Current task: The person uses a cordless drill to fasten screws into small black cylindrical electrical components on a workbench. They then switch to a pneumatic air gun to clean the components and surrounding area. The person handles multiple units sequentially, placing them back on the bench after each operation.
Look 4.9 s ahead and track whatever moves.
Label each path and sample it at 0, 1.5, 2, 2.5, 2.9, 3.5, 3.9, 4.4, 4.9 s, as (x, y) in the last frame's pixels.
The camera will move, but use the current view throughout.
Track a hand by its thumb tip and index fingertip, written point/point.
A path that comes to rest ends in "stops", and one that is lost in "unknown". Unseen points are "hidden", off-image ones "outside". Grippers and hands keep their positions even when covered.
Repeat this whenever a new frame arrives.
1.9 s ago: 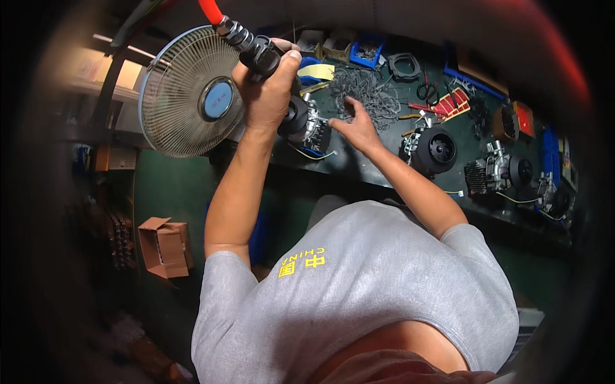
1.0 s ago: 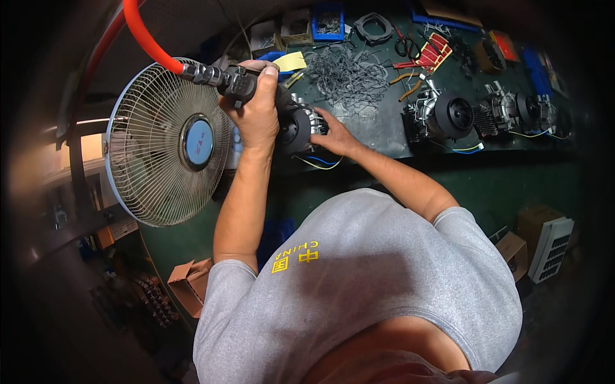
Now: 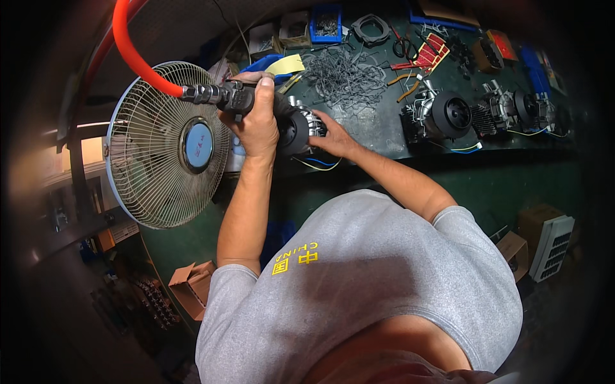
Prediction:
black pneumatic screwdriver with orange hose: (244, 99) (260, 81) (265, 76) (203, 149) (210, 168) (220, 155) (225, 150) (229, 144) (224, 151)
left hand: (267, 79)/(266, 77) (293, 73)/(287, 73) (300, 70)/(294, 63) (226, 130)/(223, 127) (227, 146)/(223, 143) (241, 140)/(238, 134) (247, 138)/(243, 138) (251, 134)/(248, 134) (247, 133)/(242, 135)

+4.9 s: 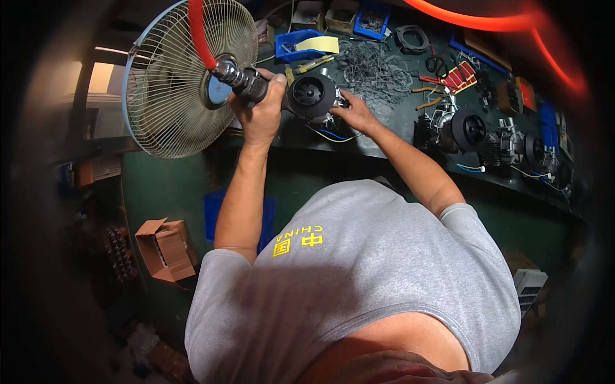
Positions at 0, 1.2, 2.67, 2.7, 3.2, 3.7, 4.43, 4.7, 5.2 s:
black pneumatic screwdriver with orange hose: (253, 87) (245, 96) (287, 114) (288, 113) (304, 100) (304, 96) (304, 90) (254, 48) (257, 37)
small engine with black flywheel: (315, 100) (312, 98) (316, 97) (317, 96) (323, 100) (324, 100) (331, 99) (333, 99) (340, 99)
left hand: (282, 78)/(276, 79) (271, 80)/(266, 81) (318, 101)/(307, 91) (319, 102)/(308, 92) (339, 97)/(330, 86) (337, 93)/(329, 89) (327, 93)/(320, 80) (272, 51)/(264, 47) (273, 37)/(269, 33)
right hand: (329, 110)/(337, 92) (328, 108)/(333, 90) (327, 108)/(331, 91) (327, 108)/(331, 90) (327, 108)/(329, 92) (327, 109)/(331, 91) (335, 104)/(333, 94) (340, 107)/(342, 102) (343, 104)/(345, 99)

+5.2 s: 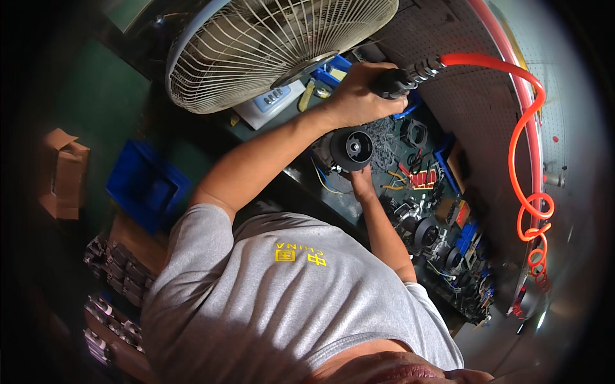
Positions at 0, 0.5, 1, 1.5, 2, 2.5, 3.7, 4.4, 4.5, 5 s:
black pneumatic screwdriver with orange hose: (390, 84) (400, 83) (403, 85) (398, 84) (412, 97) (423, 111) (388, 93) (476, 189) (473, 200) (462, 203)
small engine with black flywheel: (346, 151) (348, 151) (348, 152) (348, 151) (348, 150) (350, 152) (343, 146) (363, 157) stops
left hand: (403, 102)/(402, 93) (411, 103)/(408, 91) (412, 106)/(411, 93) (409, 102)/(408, 91) (417, 120)/(418, 110) (420, 131)/(420, 122) (399, 116)/(398, 112) (479, 201)/(480, 195) (477, 212)/(477, 209) (468, 217)/(466, 213)
right hand: (348, 157)/(347, 152) (349, 158)/(347, 156) (350, 157)/(348, 154) (350, 158)/(348, 153) (351, 157)/(349, 151) (351, 158)/(353, 151) (336, 156)/(343, 139) (362, 223)/(362, 221) (373, 234)/(371, 234) (387, 229)/(402, 229)

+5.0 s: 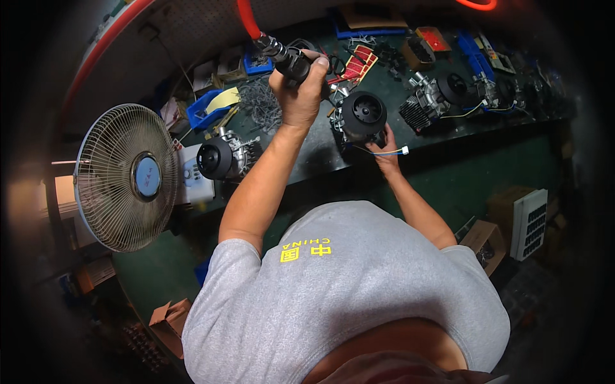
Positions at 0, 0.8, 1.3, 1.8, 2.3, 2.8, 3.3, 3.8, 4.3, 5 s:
black pneumatic screwdriver with orange hose: (294, 66) (337, 61) (342, 59) (329, 56) (386, 59) (384, 92) (397, 89) (390, 95) (390, 94) (374, 51)
small engine with black flywheel: (361, 118) (359, 119) (359, 118) (364, 117) (368, 119) (371, 124) (376, 127) (374, 126) (372, 120) (368, 114)
left hand: (325, 60)/(325, 59) (362, 67)/(359, 64) (363, 68)/(357, 64) (356, 57)/(355, 56) (411, 64)/(407, 54) (407, 96)/(403, 87) (420, 97)/(415, 93) (411, 102)/(408, 96) (410, 101)/(404, 98) (392, 53)/(388, 47)
right hand: (363, 142)/(384, 122) (359, 136)/(368, 124) (359, 138)/(369, 125) (350, 137)/(370, 120) (348, 138)/(370, 120) (346, 138)/(368, 122) (348, 137)/(369, 120) stops

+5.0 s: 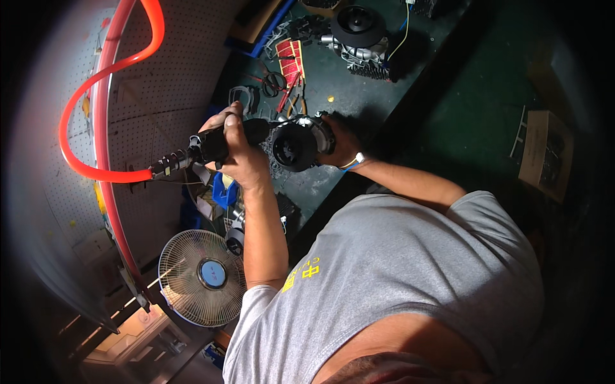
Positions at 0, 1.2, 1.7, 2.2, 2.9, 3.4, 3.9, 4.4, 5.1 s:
black pneumatic screwdriver with orange hose: (217, 143) (223, 129) (223, 118) (215, 196) (238, 212) (246, 194) (252, 192) (243, 188) (242, 83)
left hand: (233, 117)/(227, 115) (245, 105)/(237, 108) (244, 98)/(244, 98) (227, 174)/(224, 173) (249, 191)/(244, 187) (268, 178)/(261, 178) (275, 177)/(267, 181) (262, 172)/(255, 170) (259, 44)/(250, 48)
right hand: (318, 155)/(325, 116) (319, 157)/(325, 116) (318, 150)/(320, 120) (323, 149)/(327, 112) (322, 149)/(328, 109) (325, 147)/(328, 111) (322, 149)/(324, 113) (321, 154)/(325, 112) (379, 57)/(389, 38)

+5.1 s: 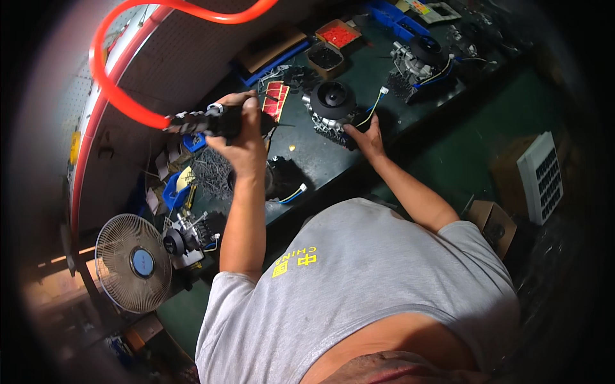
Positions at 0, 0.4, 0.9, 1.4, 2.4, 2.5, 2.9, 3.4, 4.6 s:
black pneumatic screwdriver with orange hose: (229, 121) (260, 103) (280, 76) (286, 70) (263, 48) (274, 44) (339, 64) (345, 60) (342, 60)
small engine with black flywheel: (333, 109) (337, 107) (336, 107) (337, 108) (336, 106) (338, 106) (347, 107) stops
left hand: (252, 97)/(245, 97) (283, 82)/(279, 83) (305, 72)/(303, 68) (309, 68)/(305, 69) (292, 31)/(283, 26) (301, 28)/(288, 22) (362, 58)/(358, 51) (371, 60)/(365, 57) (366, 58)/(363, 54)
right hand: (346, 126)/(364, 111) (343, 124)/(349, 109) (342, 121)/(353, 105) (342, 122)/(355, 105) (337, 126)/(347, 105) stops

